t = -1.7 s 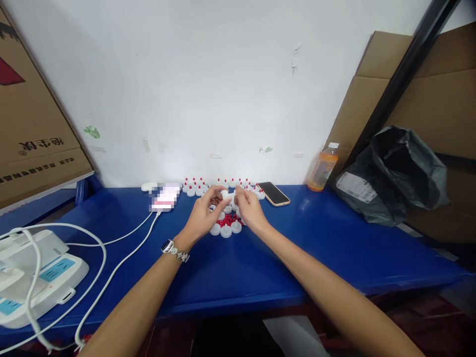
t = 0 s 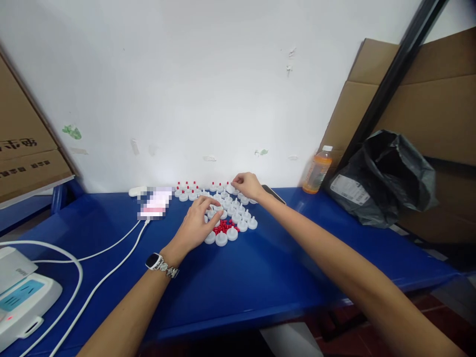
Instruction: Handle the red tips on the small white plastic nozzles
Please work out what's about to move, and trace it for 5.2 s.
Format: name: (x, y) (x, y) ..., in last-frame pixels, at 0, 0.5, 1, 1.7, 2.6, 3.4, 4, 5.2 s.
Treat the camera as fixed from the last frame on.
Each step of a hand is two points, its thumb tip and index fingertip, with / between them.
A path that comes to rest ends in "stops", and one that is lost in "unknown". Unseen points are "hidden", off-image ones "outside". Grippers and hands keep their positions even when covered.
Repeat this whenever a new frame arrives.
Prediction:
white nozzle with red tip: (231, 188) (222, 205) (224, 204) (225, 201) (229, 192) hidden hidden hidden
white nozzle with red tip: hidden hidden hidden hidden hidden hidden (221, 185) (221, 203)
right hand: (232, 185)/(232, 187) (226, 201)/(230, 213) (235, 193)/(236, 211) (229, 196)/(230, 197) (230, 189)/(228, 191) (221, 186)/(221, 182) (224, 181)/(224, 181) (229, 194)/(233, 212)

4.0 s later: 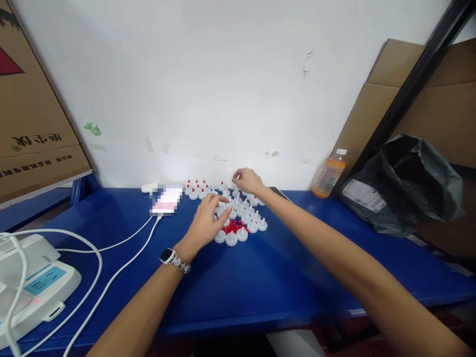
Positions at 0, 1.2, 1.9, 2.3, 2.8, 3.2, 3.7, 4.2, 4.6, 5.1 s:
white nozzle with red tip: (232, 184) (235, 203) (236, 202) (220, 194) (238, 209) (264, 203) (259, 205) hidden hidden hidden
white nozzle with red tip: hidden hidden hidden hidden hidden hidden hidden (253, 200) (244, 196) (236, 203)
left hand: (231, 209)/(230, 204) (239, 208)/(238, 198) (240, 207)/(239, 197) (222, 197)/(221, 187) (242, 215)/(239, 203) (245, 215)/(244, 210) (246, 215)/(244, 215) (246, 214)/(244, 216) (241, 212)/(240, 198) (242, 211)/(241, 198)
right hand: (235, 181)/(234, 181) (243, 194)/(245, 212) (240, 193)/(248, 210) (248, 197)/(254, 211) (244, 201)/(247, 203) (267, 201)/(266, 201) (260, 205)/(258, 205) (256, 198)/(256, 196) (249, 194)/(249, 194) (242, 199)/(244, 211)

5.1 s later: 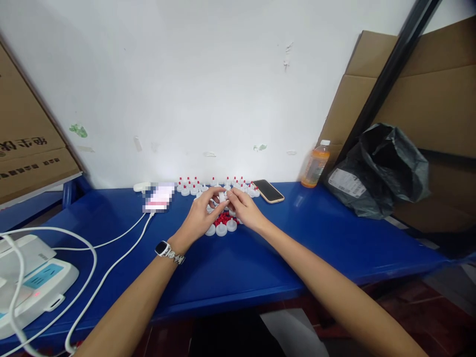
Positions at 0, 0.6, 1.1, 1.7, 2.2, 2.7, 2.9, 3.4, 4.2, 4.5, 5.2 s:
white nozzle with red tip: (222, 196) (226, 196) (219, 194) (231, 195) (254, 202) (252, 191) hidden hidden hidden hidden hidden
white nozzle with red tip: hidden hidden hidden hidden hidden hidden (250, 191) (237, 196) (230, 195) (233, 198) (213, 189)
left hand: (227, 203)/(227, 192) (228, 203)/(230, 192) (220, 198)/(219, 189) (231, 205)/(227, 194) (231, 206)/(230, 202) (239, 199)/(239, 199) (247, 197)/(245, 198) (240, 203)/(244, 189) (237, 202)/(233, 191) (237, 206)/(240, 188) (214, 191)/(212, 185)
right hand: (227, 192)/(230, 204) (229, 186)/(236, 202) (229, 195)/(231, 207) (237, 187)/(237, 191) (255, 199)/(254, 200) (256, 189)/(256, 185) (253, 193)/(253, 190) (241, 193)/(240, 193) (237, 189)/(238, 201) (240, 187)/(241, 203) (232, 198)/(232, 205)

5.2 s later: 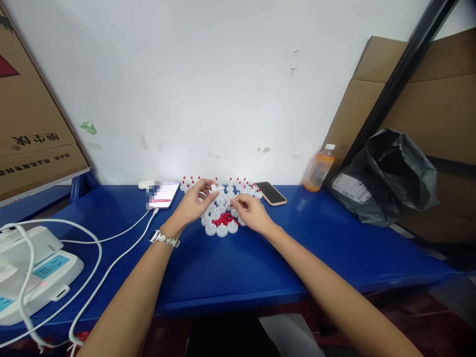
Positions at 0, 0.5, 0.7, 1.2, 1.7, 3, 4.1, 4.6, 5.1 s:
white nozzle with red tip: (216, 188) (239, 197) (255, 192) (255, 198) hidden hidden hidden hidden hidden
white nozzle with red tip: hidden hidden hidden hidden (258, 192) (235, 197) (211, 185) (235, 196) (263, 199)
left hand: (217, 191)/(215, 185) (239, 207)/(235, 196) (240, 207)/(238, 201) (242, 208)/(240, 208) (244, 210)/(242, 211) (239, 203)/(238, 193) (214, 188)/(212, 181) (238, 206)/(234, 193) (240, 207)/(239, 208)
right hand: (235, 199)/(235, 206) (245, 190)/(246, 192) (257, 188)/(256, 189) (256, 195)/(255, 195) (259, 192)/(258, 190) (242, 189)/(244, 205) (234, 199)/(241, 208) (241, 190)/(240, 193) (266, 198)/(264, 196)

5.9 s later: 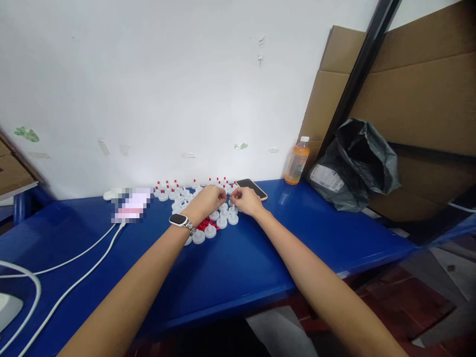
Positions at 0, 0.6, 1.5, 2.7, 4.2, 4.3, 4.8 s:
white nozzle with red tip: hidden (231, 191) (207, 200) (220, 190) hidden hidden hidden
left hand: (225, 201)/(226, 204) (217, 198)/(217, 202) (210, 207)/(210, 195) (209, 207)/(208, 200) (206, 205)/(206, 189) (206, 206)/(206, 190) (200, 193)/(199, 206)
right hand: (233, 199)/(231, 199) (232, 189)/(231, 187) (214, 190)/(217, 208) (223, 189)/(224, 190) (209, 190)/(212, 202) (209, 189)/(213, 205) (207, 190)/(213, 207)

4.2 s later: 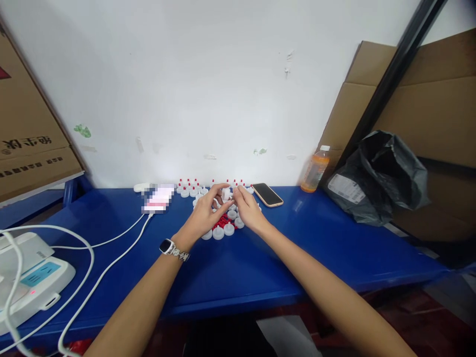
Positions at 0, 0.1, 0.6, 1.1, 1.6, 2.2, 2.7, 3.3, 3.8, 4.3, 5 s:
white nozzle with red tip: (227, 193) (227, 195) (222, 195) (221, 194) (210, 195) (214, 199) (214, 205) (223, 207) (232, 200) (239, 190) hidden
left hand: (231, 202)/(230, 187) (231, 202)/(231, 188) (227, 191)/(223, 203) (228, 192)/(225, 200) (217, 194)/(215, 197) (224, 199)/(220, 199) (224, 205)/(219, 205) (231, 210)/(227, 206) (238, 205)/(234, 197) (230, 204)/(230, 205) (225, 197)/(224, 192)
right hand: (233, 189)/(235, 200) (234, 188)/(235, 203) (233, 188)/(236, 205) (232, 189)/(236, 205) (231, 208)/(230, 207) (235, 228)/(237, 228) (238, 214)/(236, 212) (238, 215)/(235, 212) (239, 196)/(240, 198) (242, 189)/(239, 189) (234, 181)/(235, 182)

